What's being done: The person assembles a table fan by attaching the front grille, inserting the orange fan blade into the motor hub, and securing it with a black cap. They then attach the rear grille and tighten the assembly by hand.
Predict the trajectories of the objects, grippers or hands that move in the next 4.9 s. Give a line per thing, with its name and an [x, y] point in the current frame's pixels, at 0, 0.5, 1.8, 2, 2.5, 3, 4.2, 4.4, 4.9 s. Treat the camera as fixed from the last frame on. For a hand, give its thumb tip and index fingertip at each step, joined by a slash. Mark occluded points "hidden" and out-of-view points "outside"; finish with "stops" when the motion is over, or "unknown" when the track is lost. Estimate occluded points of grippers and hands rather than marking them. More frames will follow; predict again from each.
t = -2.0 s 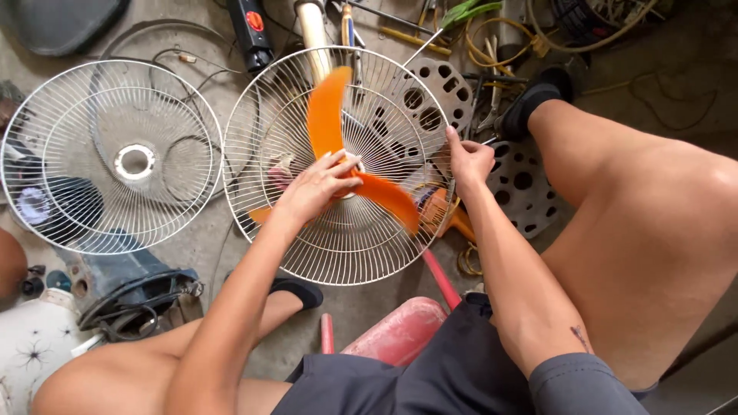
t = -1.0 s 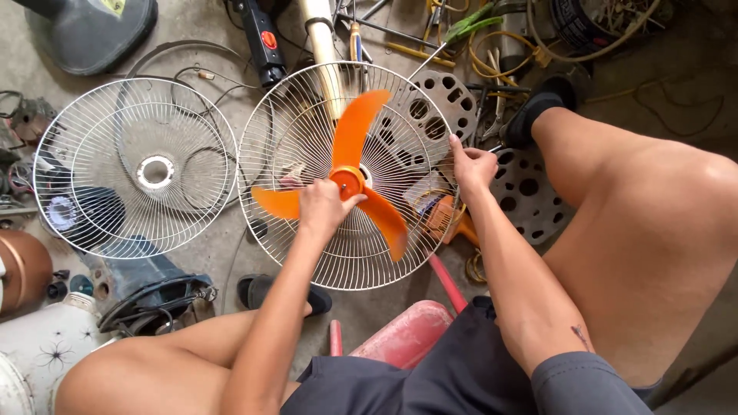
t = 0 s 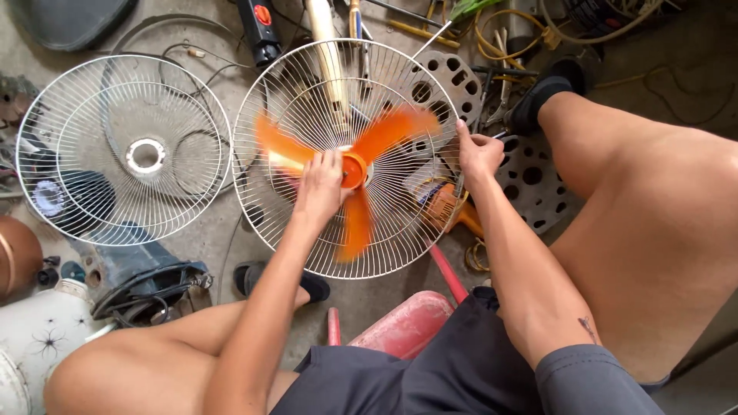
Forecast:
orange three-blade fan propeller: [347, 171] [345, 169] [345, 171] [343, 173] [343, 173] [345, 173] [347, 175] [336, 174] [325, 177]
left hand: [343, 185]/[336, 153] [360, 177]/[330, 179] [330, 176]/[356, 154] [336, 183]/[344, 154] [353, 189]/[326, 177] [334, 192]/[334, 164] [355, 197]/[332, 161] [355, 190]/[323, 169] [338, 196]/[311, 171]
right hand: [459, 121]/[466, 139] [455, 121]/[462, 140] [454, 123]/[463, 140] [453, 123]/[464, 141] [455, 124]/[463, 141] [456, 124]/[463, 143] [458, 127]/[464, 147] [453, 126]/[456, 146] [409, 134]/[419, 138]

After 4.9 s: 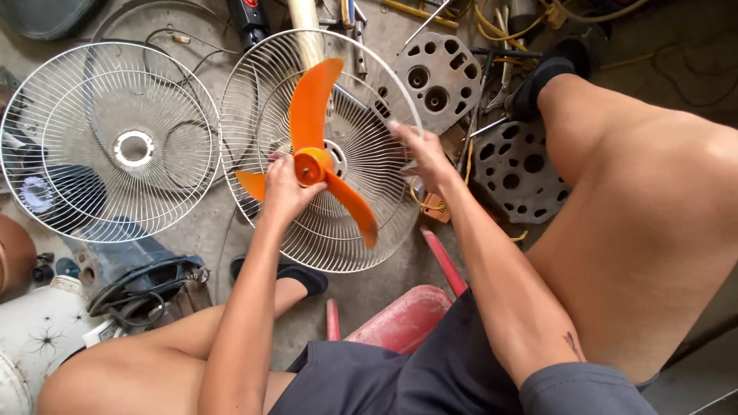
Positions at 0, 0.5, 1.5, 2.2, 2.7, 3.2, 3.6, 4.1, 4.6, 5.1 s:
orange three-blade fan propeller: [310, 167] [305, 159] [297, 148] [297, 146] [298, 155] [298, 155] [302, 156] [302, 157] [304, 153] [307, 150]
fan head with white wire grille: [323, 154] [326, 145] [356, 128] [344, 130] [335, 138] [336, 137] [339, 138] [343, 138] [346, 134] [349, 133]
left hand: [324, 186]/[296, 161] [299, 146]/[291, 156] [293, 164]/[286, 137] [295, 158]/[286, 139] [290, 164]/[277, 142] [280, 157]/[271, 143] [286, 166]/[275, 145] [285, 155]/[273, 142] [284, 154]/[280, 137] [283, 159]/[279, 149]
right hand: [394, 122]/[407, 126] [372, 131]/[377, 137] [333, 118]/[353, 135] [335, 113]/[352, 132] [331, 116]/[348, 140] [333, 112]/[350, 134] [338, 112]/[354, 136] [341, 107]/[360, 132] [346, 107]/[358, 134] [352, 104]/[361, 133]

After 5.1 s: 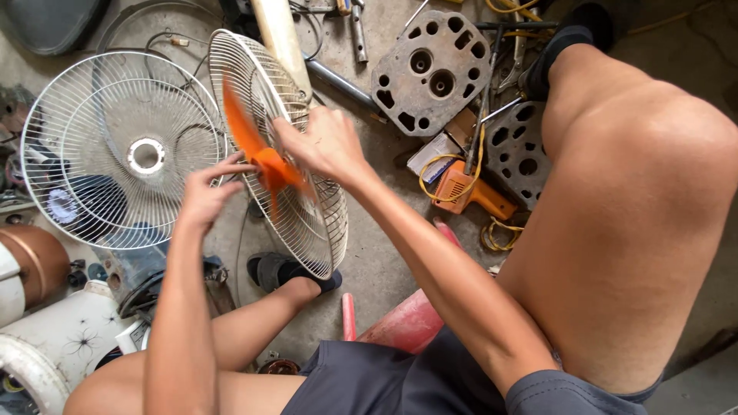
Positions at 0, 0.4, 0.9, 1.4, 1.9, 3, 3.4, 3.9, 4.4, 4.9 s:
fan head with white wire grille: [287, 156] [285, 159] [286, 157] [285, 157] [286, 154] [292, 150] [299, 144] [298, 145] [300, 145] [306, 140]
left hand: [242, 180]/[241, 169] [255, 179]/[246, 161] [253, 167]/[247, 179] [261, 185]/[249, 169] [258, 178]/[250, 179] [273, 181]/[254, 150] [276, 187]/[257, 145] [262, 152]/[265, 181] [277, 188]/[259, 155] [281, 183]/[261, 150]
right hand: [281, 125]/[306, 151] [280, 124]/[306, 143] [283, 118]/[310, 142] [264, 106]/[307, 140] [266, 100]/[302, 143] [264, 97]/[303, 145] [262, 95]/[303, 143] [263, 96]/[303, 143] [268, 93]/[304, 142] [276, 90]/[309, 139]

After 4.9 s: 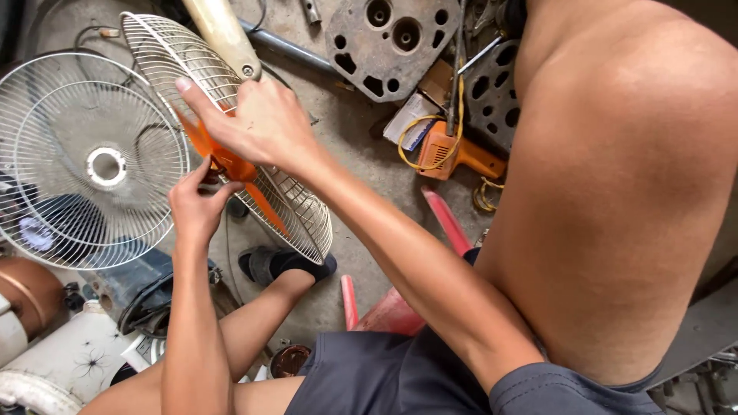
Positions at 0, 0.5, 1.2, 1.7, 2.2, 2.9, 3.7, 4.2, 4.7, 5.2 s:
fan head with white wire grille: [242, 141] [248, 139] [238, 155] [241, 148] [244, 147] [232, 160] [225, 168] [227, 166] [230, 168] [229, 161]
left hand: [241, 185]/[212, 153] [241, 180]/[212, 153] [233, 177]/[225, 181] [234, 174]/[224, 183] [230, 174]/[225, 180] [237, 201]/[196, 158] [228, 183]/[213, 188] [246, 179]/[226, 170] [233, 224]/[234, 217] [242, 174]/[225, 173]
right hand: [185, 92]/[251, 137] [189, 86]/[255, 128] [191, 93]/[257, 142] [189, 87]/[257, 132] [191, 83]/[256, 137] [192, 87]/[263, 135] [200, 90]/[271, 128] [199, 96]/[269, 124] [221, 70]/[275, 126] [199, 93]/[269, 140]

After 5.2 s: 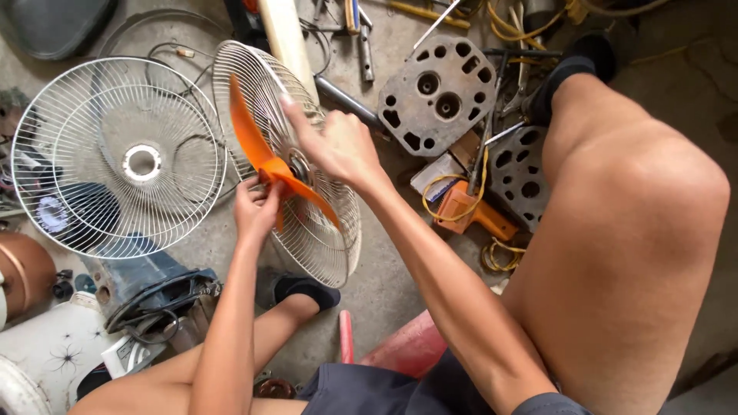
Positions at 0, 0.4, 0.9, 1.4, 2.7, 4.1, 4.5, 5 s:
orange three-blade fan propeller: [274, 175] [260, 176] [261, 177] [243, 188] [226, 193] [229, 192] [242, 186] [257, 177]
fan head with white wire grille: [292, 165] [280, 164] [281, 166] [263, 159] [227, 180] [246, 175] [248, 175] [265, 165]
left hand: [281, 181]/[263, 177] [257, 167]/[252, 174] [257, 168]/[263, 173] [232, 174]/[245, 183] [213, 187]/[196, 161] [216, 179]/[227, 187] [239, 177]/[243, 178] [258, 178]/[249, 171]
right hand: [291, 104]/[325, 155] [241, 111]/[293, 159] [246, 110]/[299, 160] [220, 124]/[268, 173] [169, 124]/[236, 182] [203, 115]/[244, 165] [198, 123]/[255, 170] [226, 100]/[269, 150]

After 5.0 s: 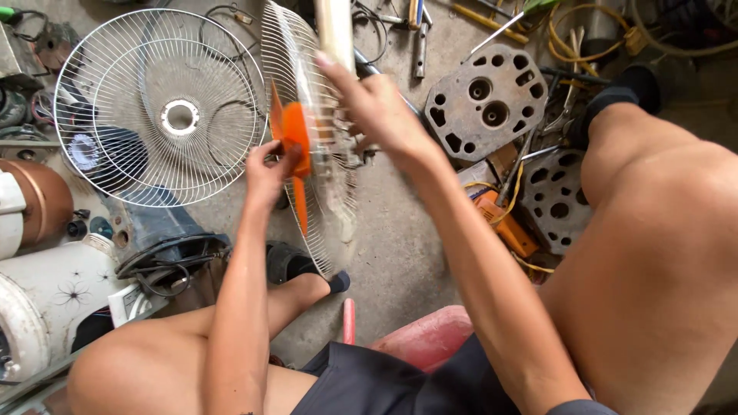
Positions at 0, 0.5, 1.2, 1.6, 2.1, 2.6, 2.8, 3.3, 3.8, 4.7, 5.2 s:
orange three-blade fan propeller: [292, 150] [322, 153] [349, 153] [360, 151] stops
fan head with white wire grille: [316, 138] [342, 146] [353, 146] [369, 143] stops
small black cap: hidden [267, 198] [267, 198] [267, 198] [267, 198] [250, 202] [218, 197] [323, 159] [361, 149] stops
left hand: [297, 150]/[286, 141] [333, 157]/[305, 140] [355, 170]/[328, 132] [255, 134]/[251, 124] [261, 205]/[235, 190] [253, 199]/[235, 201] [219, 191]/[196, 199] [320, 176]/[301, 148] [363, 166]/[352, 142] [364, 163]/[353, 133] [363, 163]/[350, 130]
right hand: [330, 61]/[348, 124] [393, 105]/[405, 138] [378, 133]/[389, 80] [400, 139]/[414, 91] [396, 142]/[416, 92] [396, 138]/[419, 88] [401, 144]/[427, 90] [405, 150]/[436, 95] [428, 175]/[451, 125] [431, 186]/[443, 143] [428, 176]/[447, 135]

